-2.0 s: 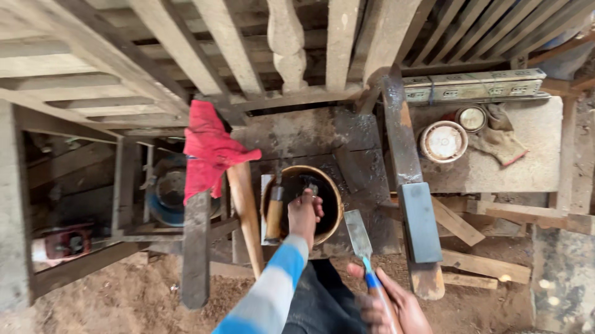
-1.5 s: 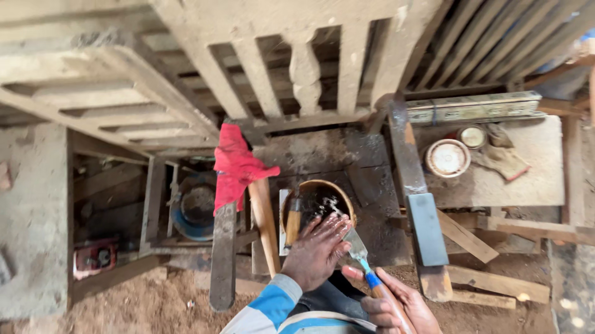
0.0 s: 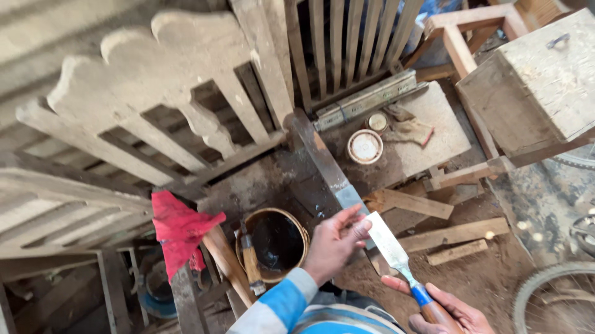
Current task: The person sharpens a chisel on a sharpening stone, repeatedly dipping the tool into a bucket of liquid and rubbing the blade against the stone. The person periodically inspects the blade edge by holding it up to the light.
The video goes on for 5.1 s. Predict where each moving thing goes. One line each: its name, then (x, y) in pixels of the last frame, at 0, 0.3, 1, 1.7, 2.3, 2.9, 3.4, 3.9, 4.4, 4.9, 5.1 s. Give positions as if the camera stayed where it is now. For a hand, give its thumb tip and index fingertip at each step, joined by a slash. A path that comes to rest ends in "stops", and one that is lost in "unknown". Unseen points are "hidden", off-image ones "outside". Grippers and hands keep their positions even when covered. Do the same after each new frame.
wide chisel with blue-banded wooden handle: (412, 280) (421, 293) (410, 282) (393, 280) (389, 281) (408, 273) (411, 274) (401, 285) (401, 292) (428, 289) (442, 280)
left hand: (369, 226)/(365, 208) (381, 227)/(381, 208) (380, 208)/(390, 214) (410, 250)/(397, 220) (406, 255)/(395, 223) (386, 239)/(382, 223) (375, 230)/(382, 223) (388, 244)/(389, 228) (392, 247)/(390, 238) (374, 231)/(382, 245) (379, 234)/(372, 245)

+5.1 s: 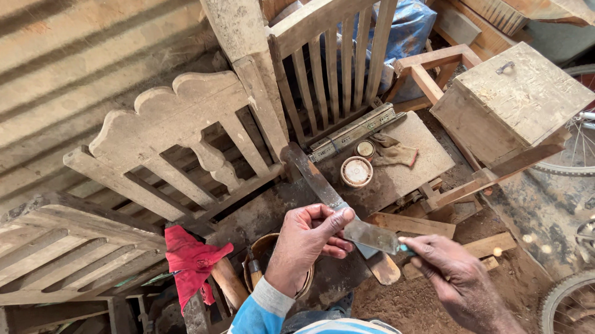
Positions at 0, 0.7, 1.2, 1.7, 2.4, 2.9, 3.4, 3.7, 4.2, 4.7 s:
wide chisel with blue-banded wooden handle: (402, 247) (414, 241) (419, 241) (420, 240) (420, 244) (411, 255) (394, 271) (400, 260) (405, 251) (401, 255)
left hand: (345, 211)/(343, 223) (342, 215)/(348, 220) (348, 225)/(351, 222) (342, 221)/(350, 219) (345, 228)/(350, 228) (354, 225)/(361, 226) (360, 221)/(359, 215) (359, 221)/(363, 208) (356, 218)/(362, 207) (354, 219)/(360, 208)
right hand: (415, 264)/(404, 240) (432, 260)/(415, 229) (438, 261)/(419, 226) (439, 264)/(420, 225) (438, 263)/(419, 230) (422, 271)/(408, 249) (405, 281)/(389, 263) (410, 272)/(397, 255) (415, 264)/(401, 248) (412, 267)/(399, 251)

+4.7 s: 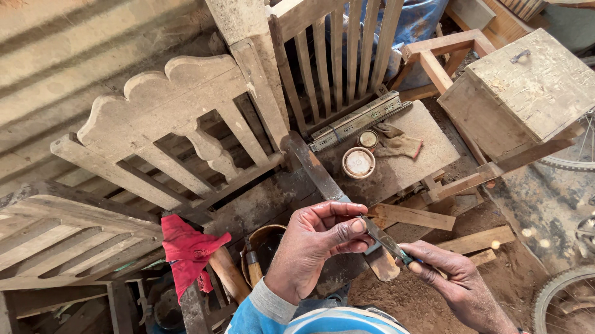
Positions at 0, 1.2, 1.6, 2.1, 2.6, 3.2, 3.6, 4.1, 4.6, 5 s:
wide chisel with blue-banded wooden handle: (405, 258) (416, 244) (400, 230) (393, 258) (382, 241) (379, 240) (379, 241) (381, 250) (378, 254) (366, 232)
left hand: (359, 222)/(364, 209) (353, 226)/(362, 205) (297, 213)/(301, 214) (277, 243)/(276, 246) (365, 241)/(360, 220) (372, 242)/(361, 218) (371, 241)/(360, 218) (369, 246)/(360, 222) (366, 246)/(354, 222) (359, 230)/(350, 207)
right hand: (415, 269)/(401, 251) (429, 258)/(413, 234) (404, 241)/(401, 225) (403, 277)/(399, 250) (392, 257)/(386, 238) (388, 249)/(384, 244) (390, 249)/(386, 243) (396, 263)/(392, 255) (392, 269)/(387, 261) (384, 251)/(378, 244)

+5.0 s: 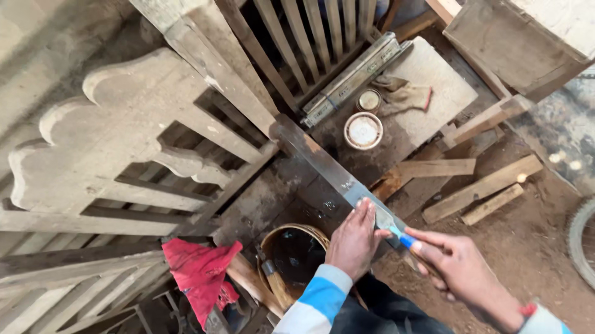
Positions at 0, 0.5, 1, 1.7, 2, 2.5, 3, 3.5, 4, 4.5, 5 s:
wide chisel with blue-banded wooden handle: (397, 233) (393, 232) (381, 229) (421, 274) (382, 223) (391, 231) (390, 231) (390, 234) (406, 245) (420, 261) (438, 280)
left hand: (389, 234)/(371, 205) (381, 235)/(369, 209) (370, 226)/(360, 204) (401, 267)/(379, 236) (364, 227)/(357, 199) (374, 235)/(364, 207) (379, 243)/(372, 221) (378, 243)/(363, 214) (390, 247)/(373, 218) (405, 258)/(388, 233) (413, 266)/(396, 233)
right hand: (424, 254)/(414, 242) (419, 250)/(407, 240) (401, 242)/(391, 233) (411, 250)/(399, 242) (399, 235)/(390, 226) (408, 247)/(400, 237) (419, 255)/(410, 244) (405, 247)/(394, 238) (424, 254)/(414, 244) (432, 259)/(422, 246) (442, 266)/(431, 249)

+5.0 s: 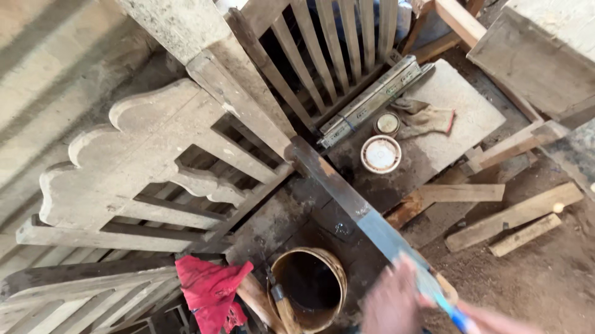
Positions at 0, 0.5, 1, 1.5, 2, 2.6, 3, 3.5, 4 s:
wide chisel with blue-banded wooden handle: (445, 305) (448, 313) (442, 305) (442, 295) (443, 284) (456, 306) (411, 247) (404, 234) (408, 232)
left hand: (419, 288)/(404, 253) (420, 288)/(408, 255) (422, 288)/(396, 253) (424, 285)/(396, 252) (424, 278)/(407, 249) (434, 290)/(406, 252) (399, 250)/(386, 227) (391, 241)/(381, 219) (399, 237)/(384, 213)
right hand: (450, 291)/(439, 272) (445, 281)/(433, 266) (442, 290)/(431, 271) (447, 289)/(434, 267) (458, 290)/(447, 268) (451, 296)/(442, 271) (437, 266)/(427, 250) (424, 253)/(415, 244) (434, 253)/(424, 239)

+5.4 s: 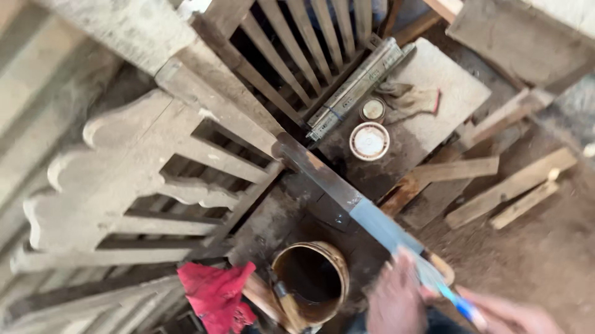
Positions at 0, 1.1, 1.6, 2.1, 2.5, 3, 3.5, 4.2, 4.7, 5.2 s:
wide chisel with blue-banded wooden handle: (447, 293) (451, 287) (468, 314) (458, 309) (424, 262) (418, 244) (406, 230) (446, 277) (431, 261) (425, 246)
left hand: (420, 276)/(395, 240) (430, 287)/(419, 260) (441, 298)/(413, 255) (441, 295)/(413, 255) (406, 265)/(387, 239) (403, 249)/(389, 222) (398, 234)/(380, 208) (425, 270)/(401, 240) (406, 257)/(390, 229) (416, 251)/(392, 220)
right hand: (418, 261)/(410, 248) (464, 302)/(452, 280) (455, 295)/(440, 277) (441, 280)/(430, 266) (418, 251)/(408, 239) (436, 258)/(422, 244) (431, 253)/(417, 240) (440, 257)/(430, 245) (446, 266)/(433, 252) (446, 264)/(435, 251)

